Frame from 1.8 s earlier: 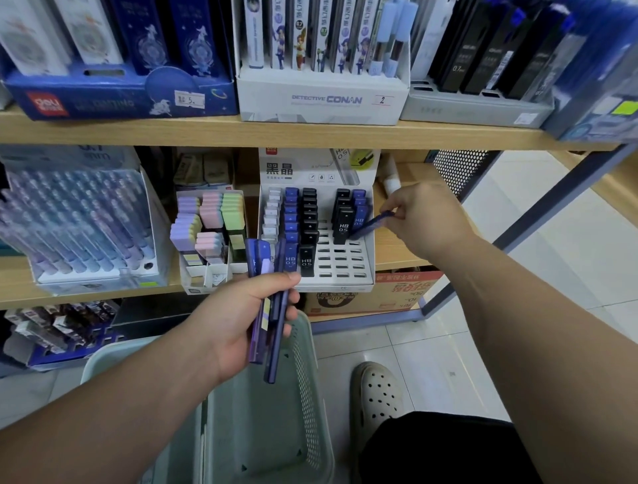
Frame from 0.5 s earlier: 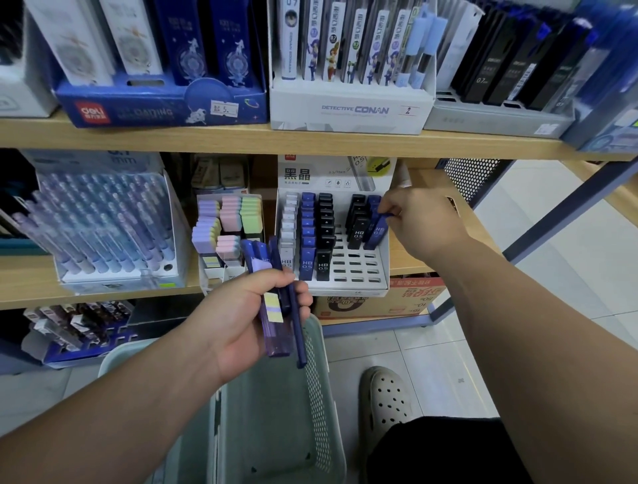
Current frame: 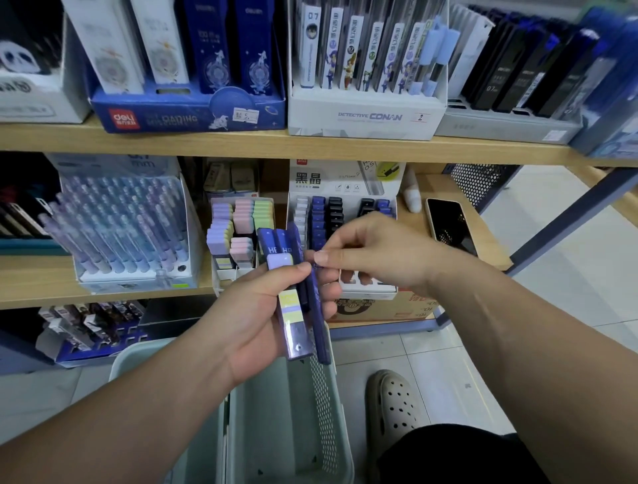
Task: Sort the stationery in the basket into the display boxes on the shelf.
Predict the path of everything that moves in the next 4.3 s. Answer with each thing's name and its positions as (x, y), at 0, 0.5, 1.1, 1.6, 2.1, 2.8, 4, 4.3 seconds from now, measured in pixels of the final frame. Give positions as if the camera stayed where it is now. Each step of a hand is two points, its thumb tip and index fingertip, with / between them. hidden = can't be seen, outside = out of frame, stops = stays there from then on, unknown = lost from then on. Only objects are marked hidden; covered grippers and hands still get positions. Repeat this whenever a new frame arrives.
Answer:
blue HB pencil lead case: (319, 314) (326, 285) (391, 235) (387, 241) hidden hidden hidden hidden
blue HB pencil lead case: (298, 260) (294, 264) (316, 275) (318, 279) (327, 283) (393, 246) hidden hidden
blue HB pencil lead case: (283, 247) (278, 251) (300, 261) (303, 263) (311, 270) (315, 290) (382, 245) (391, 256)
blue HB pencil lead case: (268, 247) (263, 251) (288, 255) (291, 255) (297, 256) (297, 262) (307, 278) (302, 275)
lavender-capped pencil lead case: (289, 305) (289, 309) (296, 314) (290, 316) (292, 318) (295, 322) (293, 338) (292, 336)
left hand: (314, 269)/(327, 261) (311, 272)/(319, 261) (319, 281)/(328, 276) (320, 284)/(328, 280) (328, 285)/(336, 280) (322, 289)/(331, 296) (326, 290)/(326, 300) (317, 290)/(315, 295)
right hand: (313, 256)/(323, 268) (324, 259)/(332, 247) (400, 221)/(405, 213) (390, 233)/(390, 224) (345, 230)/(350, 234) (408, 232)/(403, 225) (408, 223)/(408, 224) (404, 236)/(405, 236)

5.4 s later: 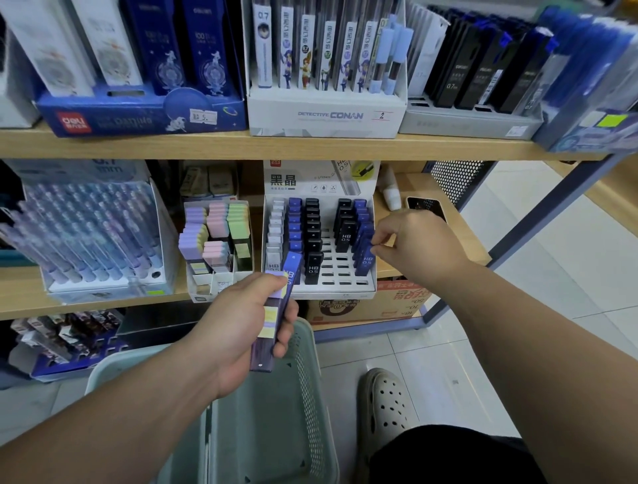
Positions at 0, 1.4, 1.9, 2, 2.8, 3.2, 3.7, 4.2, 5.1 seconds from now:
blue HB pencil lead case: (288, 282) (370, 264) (365, 265) (366, 265) (372, 261) stops
lavender-capped pencil lead case: (268, 322) (274, 314) (264, 306) (257, 306) (166, 278) (165, 270) (177, 256) (192, 257) (181, 267)
left hand: (286, 279)/(292, 289) (279, 282)/(297, 280) (273, 274)/(279, 274) (265, 273)/(272, 273) (174, 258)/(171, 251) (175, 263)/(162, 257) (181, 246)/(175, 238) (193, 254)/(192, 239) (42, 333)/(35, 309)
right hand: (371, 247)/(376, 247) (379, 245)/(369, 237) (368, 254)/(363, 245) (370, 255)/(367, 247) (253, 255)/(260, 243) (212, 247)/(212, 236) (227, 230)/(227, 226) (232, 231)/(226, 230) (171, 317)/(183, 314)

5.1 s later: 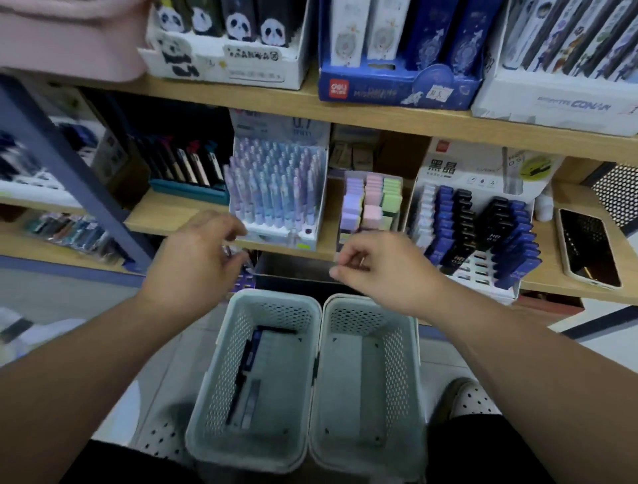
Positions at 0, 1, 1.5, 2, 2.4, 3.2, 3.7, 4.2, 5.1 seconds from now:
white HB pencil lead case: (250, 403) (250, 403) (250, 403) (250, 403) (250, 403) (250, 403) (250, 403) (250, 403) (237, 407)
blue HB pencil lead case: (251, 349) (251, 349) (251, 349) (251, 349) (251, 349) (246, 356) (264, 386) (259, 382) (245, 384)
black HB pencil lead case: (277, 329) (277, 329) (271, 360) (259, 351) (263, 355) (271, 385) (277, 407) (270, 393) (257, 406)
black HB pencil lead case: (244, 357) (244, 357) (244, 357) (244, 357) (244, 357) (238, 370) hidden hidden hidden
left hand: (239, 257)/(240, 236) (211, 353)/(210, 368) (211, 358)/(213, 369) stops
right hand: (332, 270)/(341, 270) (277, 341)/(273, 324) (262, 362)/(273, 361) (247, 358)/(250, 355) (245, 355)/(251, 360) (239, 359)/(239, 359) (254, 389)/(259, 399) (238, 398)/(256, 397) (236, 394)/(245, 394)

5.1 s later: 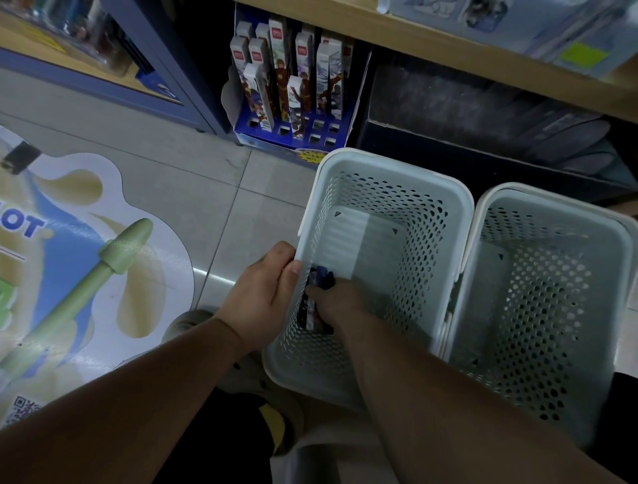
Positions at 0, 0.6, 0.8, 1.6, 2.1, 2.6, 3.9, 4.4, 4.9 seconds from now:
black HB pencil lead case: (304, 302) (313, 274) (339, 268) hidden hidden hidden outside outside outside
white HB pencil lead case: (312, 302) (324, 273) (356, 282) hidden hidden hidden hidden hidden hidden
blue HB pencil lead case: (322, 277) (341, 261) (369, 249) hidden hidden hidden hidden hidden hidden
black HB pencil lead case: (329, 297) (348, 275) (376, 268) hidden hidden hidden outside hidden hidden
black HB pencil lead case: hidden (341, 292) (371, 293) hidden hidden hidden hidden hidden hidden
left hand: (297, 261)/(294, 272) (302, 260)/(298, 269) (305, 248)/(292, 249) unknown
right hand: (311, 287)/(318, 285) (318, 247)/(317, 262) (341, 231)/(341, 247) unknown

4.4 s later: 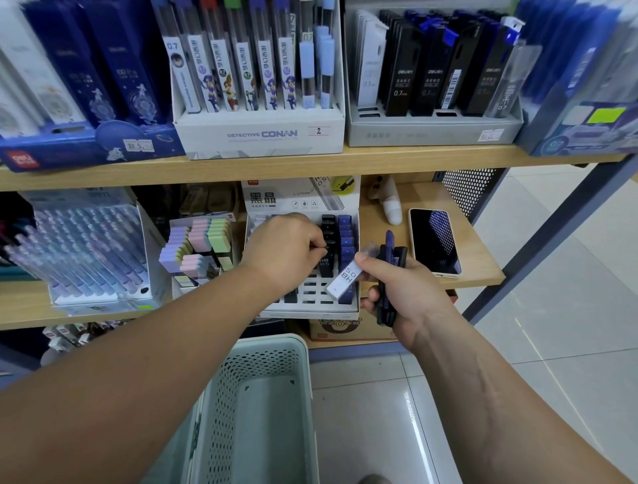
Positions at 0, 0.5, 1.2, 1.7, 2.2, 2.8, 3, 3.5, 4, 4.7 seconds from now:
white HB pencil lead case: (350, 273) (332, 272) (311, 268) (300, 243) (307, 230) (311, 229) (310, 229) stops
blue HB pencil lead case: (387, 267) (380, 267) (376, 269) (381, 269) (379, 265) (380, 264) (379, 264) (336, 287) (314, 273) (319, 260)
black HB pencil lead case: (396, 286) (389, 286) (386, 291) (390, 291) (390, 289) (392, 290) (391, 290) (358, 307) (354, 298) (389, 287)
black HB pencil lead case: (383, 290) (376, 290) (376, 298) (381, 299) (380, 298) (382, 298) (380, 297) (352, 317) (348, 318) (374, 291)
left hand: (323, 245)/(325, 245) (322, 290)/(326, 282) (304, 255)/(308, 255) (290, 222)/(291, 219) (303, 220)/(303, 214) (309, 208)/(314, 206) (301, 213)/(315, 208) (330, 253)/(335, 255) (294, 255)/(304, 240) (299, 262)/(302, 240)
right hand: (355, 254)/(358, 256) (352, 248)/(352, 253) (351, 263)/(355, 267) (358, 264)/(361, 269) (357, 265)/(359, 271) (359, 264)/(360, 269) (358, 263)/(358, 269) (309, 296)/(319, 296) (310, 282)/(320, 290) (344, 269)/(346, 267)

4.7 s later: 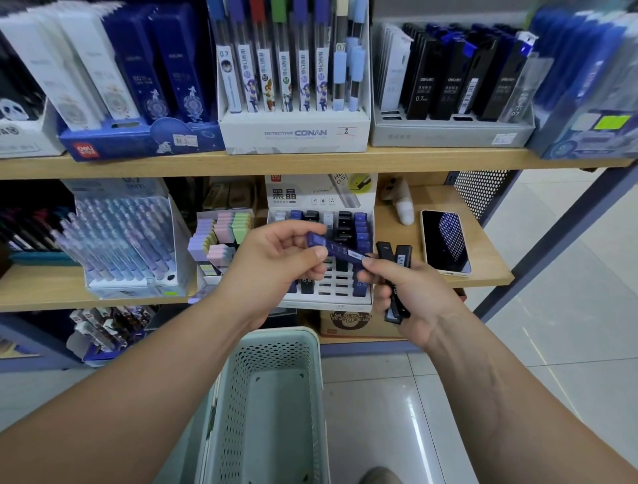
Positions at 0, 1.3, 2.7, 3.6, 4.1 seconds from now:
blue HB pencil lead case: (339, 250) (324, 224) hidden (330, 225) hidden
black HB pencil lead case: (389, 282) (400, 284) (344, 265) (335, 287) (339, 256)
left hand: (320, 252)/(323, 232) (321, 210)/(321, 207) (316, 265)/(316, 266) (342, 270)/(345, 254) (337, 247)/(339, 239)
right hand: (361, 261)/(363, 260) (375, 261)/(376, 264) (364, 264)/(373, 262) (371, 253)/(362, 272) (409, 239)/(382, 261)

